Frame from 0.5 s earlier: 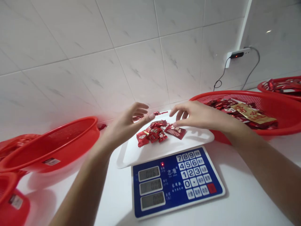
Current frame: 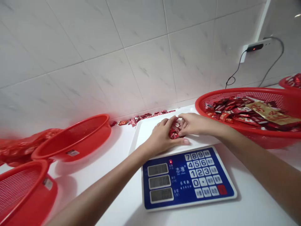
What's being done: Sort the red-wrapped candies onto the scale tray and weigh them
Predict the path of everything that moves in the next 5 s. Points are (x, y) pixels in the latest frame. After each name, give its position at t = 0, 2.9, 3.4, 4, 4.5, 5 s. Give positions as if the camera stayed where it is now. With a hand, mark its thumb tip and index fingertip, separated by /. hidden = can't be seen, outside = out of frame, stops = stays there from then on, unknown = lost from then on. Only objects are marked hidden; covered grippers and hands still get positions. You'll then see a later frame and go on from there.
handful of red-wrapped candies: hidden hidden hidden (192, 103) (186, 121) (191, 125)
red candy with gold edges: hidden hidden hidden hidden (162, 117) (168, 114)
left hand: (190, 141)/(179, 117) (115, 103)/(114, 105) (136, 95)/(142, 95) (166, 111)/(166, 113) (171, 120)/(166, 129) (158, 115)/(167, 109)
right hand: (180, 134)/(177, 127) (244, 128)/(229, 129) unknown

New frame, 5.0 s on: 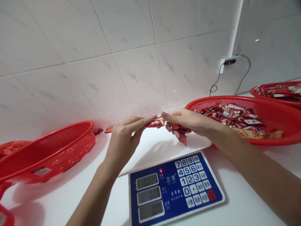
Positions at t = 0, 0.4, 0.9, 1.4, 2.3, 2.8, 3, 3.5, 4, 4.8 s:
handful of red-wrapped candies: (180, 132) (177, 129) (175, 125) (180, 123) (180, 128) (179, 127) (181, 126) (177, 129) (174, 136) (183, 130)
red candy with gold edges: (157, 122) (155, 131) (154, 139) stops
dark red candy with gold print: hidden hidden hidden (156, 124) (153, 122) (156, 125) (157, 127) (165, 135) stops
red and white patterned candy: hidden hidden hidden hidden hidden hidden hidden hidden (153, 128) (152, 121)
left hand: (146, 123)/(156, 117) (157, 128)/(154, 136) (154, 126)/(155, 132) (155, 128)/(149, 128) (144, 123)/(144, 129) (157, 128)/(146, 130) (154, 129)/(148, 129) (157, 128)/(156, 121) (155, 126)/(151, 137) (149, 125)/(152, 126)
right hand: (155, 121)/(161, 129) (154, 132)/(161, 130) (158, 103)/(158, 111) (158, 107)/(164, 118) (155, 122)/(165, 128) (158, 127)/(160, 126) (161, 126)/(164, 127) (154, 112)/(157, 119) (151, 132)/(152, 134) (155, 120)/(159, 131)

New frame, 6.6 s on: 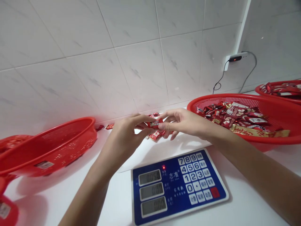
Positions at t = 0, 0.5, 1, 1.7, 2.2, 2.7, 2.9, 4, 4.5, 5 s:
small red candy: (154, 124) (160, 128) (161, 122) (154, 125) (151, 118) (152, 120) hidden hidden hidden hidden
handful of red and orange candies: hidden hidden hidden hidden hidden (229, 110) (221, 100) (172, 120) (176, 125) (175, 120)
orange-red candy: hidden hidden hidden hidden hidden (213, 109) (201, 97) (158, 122) (160, 125) (161, 124)
left hand: (155, 129)/(158, 126) (163, 131)/(161, 129) (154, 124)/(157, 126) (154, 126)/(151, 126) (152, 121)/(147, 119) (150, 124)/(150, 121) (155, 124)/(156, 123) (159, 125)/(156, 134) (155, 127)/(152, 135) (160, 126)/(157, 127)
right hand: (154, 130)/(152, 124) (159, 128)/(160, 130) (160, 124)/(157, 121) (186, 111)/(180, 106) (213, 131)/(201, 114) (216, 106)/(216, 104) (203, 99)/(203, 100) (152, 123)/(157, 124) (158, 117)/(157, 126) (161, 125)/(158, 118)

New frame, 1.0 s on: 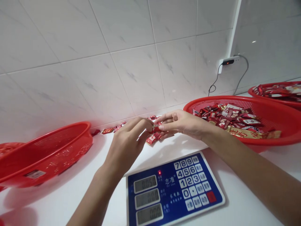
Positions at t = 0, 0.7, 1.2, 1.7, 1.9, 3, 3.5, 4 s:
small red candy: (156, 127) (149, 130) (146, 123) (147, 125) hidden hidden hidden hidden
handful of red and orange candies: hidden hidden hidden (224, 113) (215, 103) (167, 125) (171, 129) (170, 124)
orange-red candy: hidden hidden hidden (208, 112) (196, 100) (152, 127) (155, 130) (156, 129)
left hand: (149, 129)/(152, 132) (150, 131)/(146, 131) (147, 127)/(142, 124) (145, 129)/(146, 126) (149, 130)/(151, 128) (154, 130)/(151, 139) (150, 132)/(147, 141) (155, 131)/(153, 132)
right hand: (155, 129)/(152, 126) (181, 115)/(175, 110) (209, 134)/(198, 116) (211, 109)/(211, 107) (198, 102)/(198, 103) (146, 129)/(152, 129) (153, 121)/(152, 131) (156, 130)/(153, 122)

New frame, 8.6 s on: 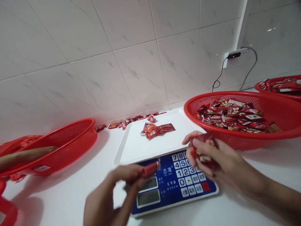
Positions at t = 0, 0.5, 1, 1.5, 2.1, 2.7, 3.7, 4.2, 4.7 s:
orange candy with gold lettering: hidden hidden hidden (145, 120) (152, 124) (153, 130) (162, 134) stops
maroon candy packet: (202, 141) (163, 115) (155, 130) (160, 114) (164, 115) (165, 118) (161, 119) (149, 128) (147, 126)
right hand: (187, 140)/(185, 149) (154, 124)/(154, 126) (151, 134)/(143, 135) (156, 110)/(156, 120) (152, 126)/(160, 121) (155, 127)/(155, 122) (153, 124)/(158, 120) (141, 133)/(153, 128) (151, 112)/(150, 126)

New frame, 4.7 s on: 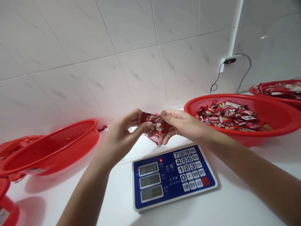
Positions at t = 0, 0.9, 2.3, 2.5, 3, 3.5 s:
maroon candy packet: (154, 122) (155, 122) (172, 124) stops
left hand: (154, 123)/(150, 128) (159, 126)/(157, 125) (150, 143)/(161, 145) (153, 137)/(161, 138) (145, 126)/(148, 127) (145, 130)/(148, 131)
right hand: (155, 111)/(155, 124) (160, 127)/(158, 117) (212, 131)/(199, 124) (214, 131)/(199, 126) (202, 109)/(203, 107) (203, 109)/(209, 106)

